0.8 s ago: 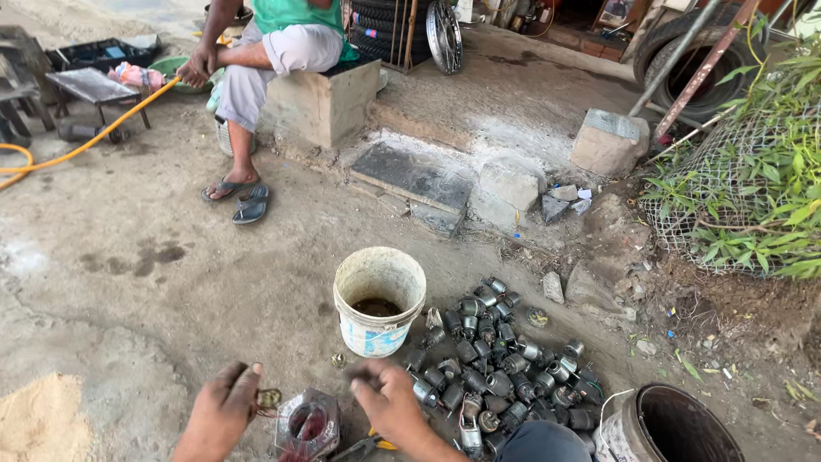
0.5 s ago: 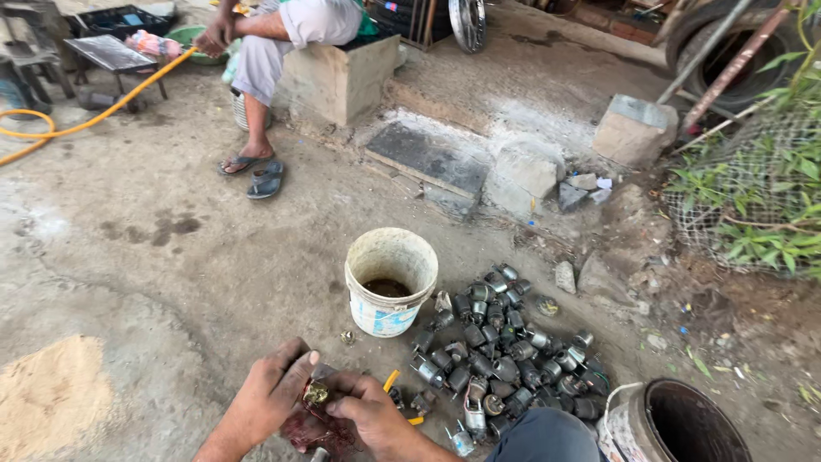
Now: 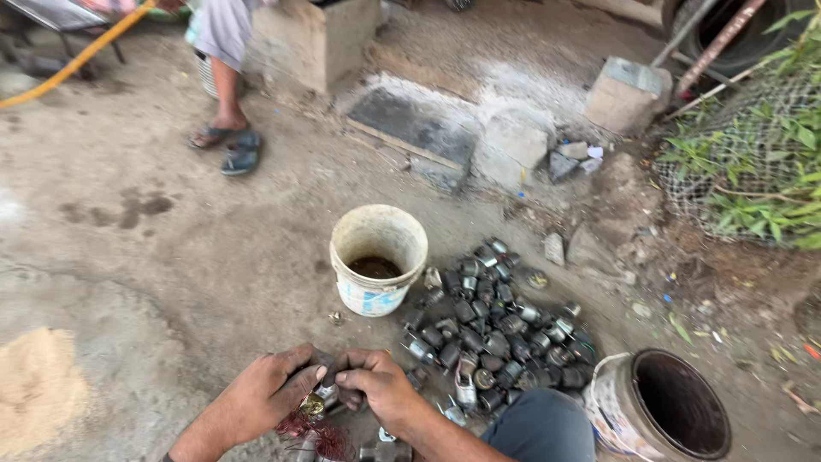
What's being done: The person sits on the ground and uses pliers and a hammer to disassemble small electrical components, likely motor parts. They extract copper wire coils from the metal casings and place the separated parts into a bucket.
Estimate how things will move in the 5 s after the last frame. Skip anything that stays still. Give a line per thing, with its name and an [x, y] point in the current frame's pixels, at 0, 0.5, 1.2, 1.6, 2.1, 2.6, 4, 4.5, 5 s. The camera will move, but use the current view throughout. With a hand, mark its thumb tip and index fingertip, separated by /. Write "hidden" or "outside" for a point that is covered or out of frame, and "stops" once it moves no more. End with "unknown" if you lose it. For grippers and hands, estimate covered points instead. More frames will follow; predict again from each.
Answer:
small dark motor casing with brass end cap: [319, 379] [284, 343] [269, 344] [285, 324] [237, 311] [292, 335] [261, 349] [277, 357] [299, 359]
tangle of reddish copper wire: [308, 431] [295, 400] [330, 350] [313, 372] [322, 352] [308, 397] [322, 395] [320, 402] [318, 409]
left hand: [318, 373]/[308, 374] [289, 333]/[271, 341] [271, 306]/[274, 326] [311, 310]/[287, 322] [256, 299]/[245, 313] [322, 318]/[290, 325] [299, 330]/[270, 331] [304, 338]/[280, 343] [323, 344]/[299, 348]
right hand: [343, 380]/[334, 385] [317, 436]/[304, 436] [357, 352]/[360, 342] [324, 359]/[326, 357] [368, 342]/[352, 333] [320, 362]/[319, 353] [353, 366]/[343, 362] [310, 383]/[319, 356] [327, 377]/[326, 368]

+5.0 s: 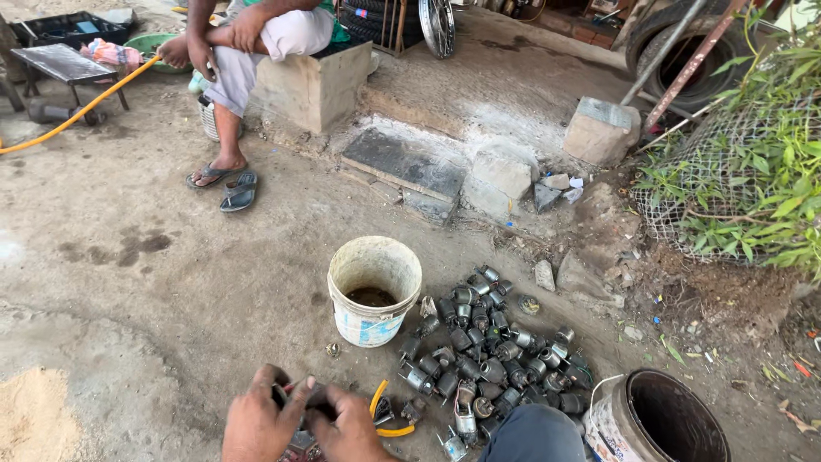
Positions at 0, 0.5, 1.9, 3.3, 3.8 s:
small dark motor casing with brass end cap: [282, 397] [291, 396] [274, 370] [307, 398] [317, 419]
tangle of reddish copper wire: [303, 448] [301, 454] [298, 422] [321, 440] outside
left hand: [307, 379]/[282, 384] [317, 388]/[292, 381] [284, 361]/[292, 356] [308, 364]/[312, 394] [329, 380]/[335, 400]
right hand: [311, 413]/[310, 404] [316, 406]/[314, 395] [313, 408]/[319, 391] [336, 398]/[332, 386] [334, 427]/[328, 412]

